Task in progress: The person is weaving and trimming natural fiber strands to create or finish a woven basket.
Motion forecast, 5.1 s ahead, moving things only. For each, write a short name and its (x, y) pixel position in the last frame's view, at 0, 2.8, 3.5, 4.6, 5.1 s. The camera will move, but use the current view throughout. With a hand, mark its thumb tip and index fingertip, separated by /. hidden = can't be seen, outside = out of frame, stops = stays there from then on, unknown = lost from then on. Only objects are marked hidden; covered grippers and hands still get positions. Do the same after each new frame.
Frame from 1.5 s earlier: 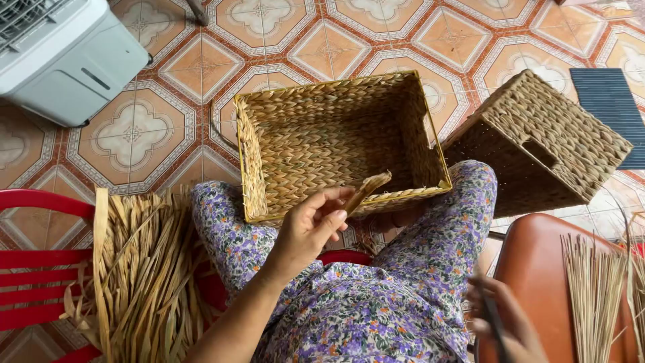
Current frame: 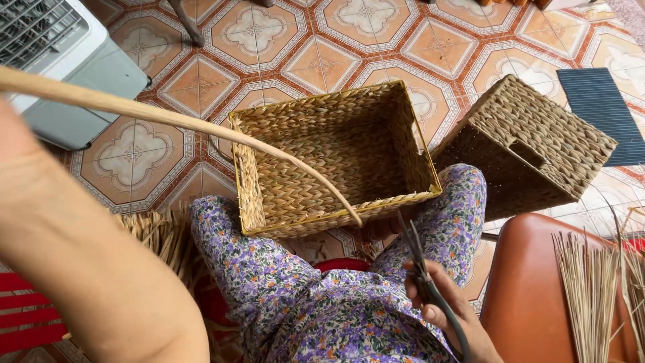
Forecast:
black-handled scissors: (427, 282) outside (336, 206) (413, 258) (397, 260)
bundle of dried fiber stalks: hidden (627, 312) (345, 253) (294, 236) (312, 236)
right hand: (423, 308)/(408, 267) (641, 280)/(633, 273) (337, 235)/(333, 229) (395, 273)/(394, 236) (383, 279)/(383, 245)

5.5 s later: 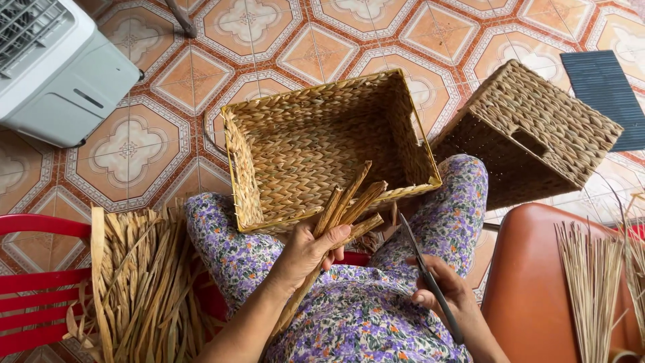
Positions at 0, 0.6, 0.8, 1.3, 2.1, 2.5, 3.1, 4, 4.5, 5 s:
black-handled scissors: (427, 275) (435, 275) (444, 266) (430, 253) (372, 285) (354, 261) (388, 246) (410, 244) (572, 299) (562, 314)
bundle of dried fiber stalks: (324, 240) (327, 249) (332, 249) (345, 232) (113, 104) (173, 187) (196, 203) (234, 210) (192, 205) (258, 180)
left hand: (346, 228)/(348, 237) (354, 245)/(348, 251) (357, 252)/(354, 257) (354, 250)/(352, 245) outside (56, 207)/(57, 181) (100, 222)/(102, 204) (147, 206)/(157, 193) (155, 187)/(157, 167) (276, 203)/(279, 192)
right hand: (413, 293)/(410, 261) (415, 289)/(414, 256) (422, 283)/(422, 242) (417, 261)/(415, 232) (379, 284)/(373, 253) (360, 261)/(352, 228) (383, 250)/(385, 223) (403, 246)/(405, 226) (553, 307)/(586, 301) (536, 272)/(547, 253)

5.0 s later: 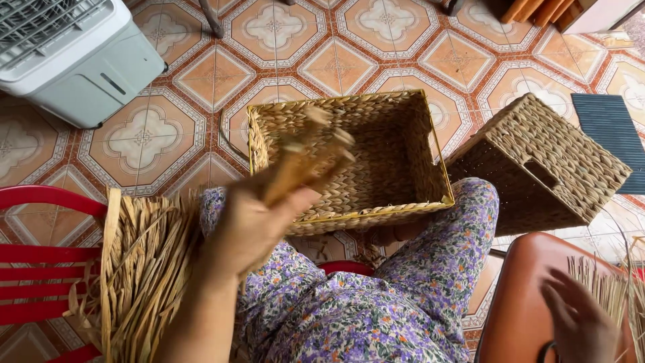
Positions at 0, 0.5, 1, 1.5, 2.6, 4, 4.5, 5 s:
bundle of dried fiber stalks: (292, 173) (354, 216) (344, 208) (352, 208) (360, 213) (157, 208) (358, 224) (379, 201)
split fiber strips: hidden hidden hidden hidden hidden (421, 193) (504, 212) (503, 251)
left hand: (307, 197)/(311, 187) (372, 223)/(372, 209) (367, 218)/(359, 211) (365, 215)/(356, 218) (363, 217)/(354, 223) (164, 188)/(171, 188) (369, 230)/(378, 223) (397, 203)/(401, 197)
right hand: (543, 295)/(555, 278) (392, 217)/(392, 207) (377, 216)/(374, 211) (372, 214)/(376, 215) (374, 200)/(374, 198) (545, 188)/(534, 184) (579, 199)/(565, 192) (524, 211)/(510, 194)

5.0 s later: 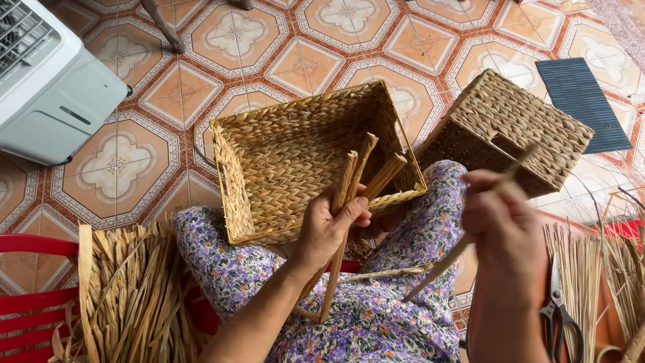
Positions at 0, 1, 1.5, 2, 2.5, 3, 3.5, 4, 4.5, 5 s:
bundle of dried fiber stalks: (346, 202) (340, 204) (342, 209) (332, 206) (333, 206) (273, 210) (298, 211) (306, 206) (327, 204) (315, 207)
split fiber strips: (469, 237) (396, 212) (400, 206) (399, 210) (379, 209) (425, 192) (412, 190) (403, 190) (402, 187) (394, 186)
pale thin fiber strips: hidden hidden hidden hidden hidden (313, 198) (327, 195) (321, 185) (314, 216) (317, 219)
left hand: (362, 202)/(367, 195) (359, 207)/(351, 201) (356, 218)/(350, 217) (352, 214)/(347, 207) (351, 214)/(344, 213) (270, 196)/(285, 195) (305, 198)/(310, 189) (324, 193)/(333, 195) (346, 207)/(343, 194) (338, 200)/(343, 203)
right hand: (483, 195)/(470, 181) (371, 201)/(374, 194) (374, 206)/(373, 204) (368, 210)/(366, 203) (363, 202)/(366, 198) (417, 180)/(405, 176) (384, 186)/(372, 184) (363, 203)/(361, 185) (372, 188)/(367, 183) (371, 188)/(364, 189)

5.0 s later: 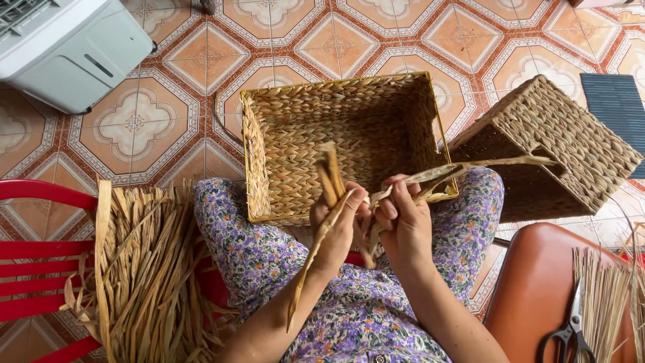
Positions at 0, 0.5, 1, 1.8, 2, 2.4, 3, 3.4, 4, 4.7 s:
bundle of dried fiber stalks: (338, 197) (342, 207) (340, 202) (340, 205) (347, 204) (335, 205) (313, 203) (335, 192) (346, 199) (308, 159)
split fiber strips: (423, 184) (423, 186) (420, 189) (413, 188) (420, 189) (422, 189) (445, 192) (423, 194) (383, 203) (400, 232)
pale thin fiber strips: (338, 210) (344, 194) (331, 182) (325, 183) (352, 201) (334, 191) (320, 187) (345, 197) (357, 200) (345, 183)
left hand: (363, 193)/(367, 196) (363, 194)/(367, 201) (352, 186)/(357, 192) (350, 192)/(357, 195) (366, 199)/(368, 200) (346, 192)/(353, 192) (309, 179)/(315, 183) (357, 187)/(346, 188) (367, 203)/(370, 181) (328, 141)/(336, 139)
right hand: (399, 184)/(391, 184) (411, 179)/(399, 181) (393, 186)/(390, 187) (379, 193)/(380, 194) (392, 187)/(394, 190) (402, 186)/(397, 188) (431, 182)/(427, 188) (393, 197)/(381, 184) (376, 215)/(372, 208) (420, 261)/(410, 256)

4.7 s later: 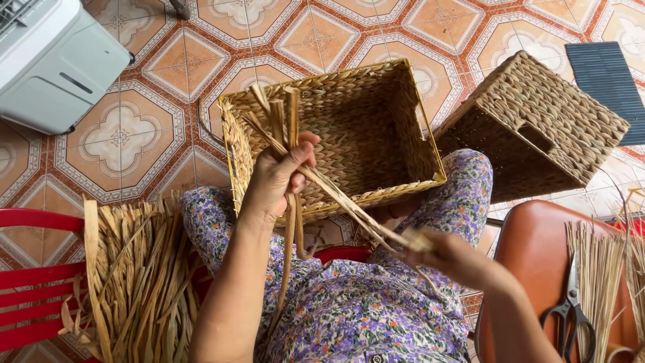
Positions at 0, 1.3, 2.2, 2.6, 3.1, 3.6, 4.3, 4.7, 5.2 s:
bundle of dried fiber stalks: (287, 166) (221, 182) (292, 203) (289, 205) (269, 207) (286, 211) (276, 205) (286, 199) (294, 196)
split fiber strips: (388, 230) (573, 141) hidden hidden hidden hidden hidden hidden hidden
pale thin fiber strips: (328, 187) (214, 166) (236, 182) stops
left hand: (305, 147)/(315, 144) (202, 159)/(232, 154) (310, 207)/(313, 200) (309, 205)/(298, 204) (287, 200)/(275, 203) (294, 208)/(287, 206) (294, 205)/(289, 205) (300, 203)/(292, 207) (313, 206)/(298, 199)
right hand: (410, 258)/(400, 253) (584, 84)/(543, 81) (315, 194)/(310, 183) (311, 201)/(318, 188) (302, 193)/(304, 186) (308, 197)/(311, 194) (305, 203)/(309, 195) (311, 192)/(310, 186) (326, 173)/(323, 173)

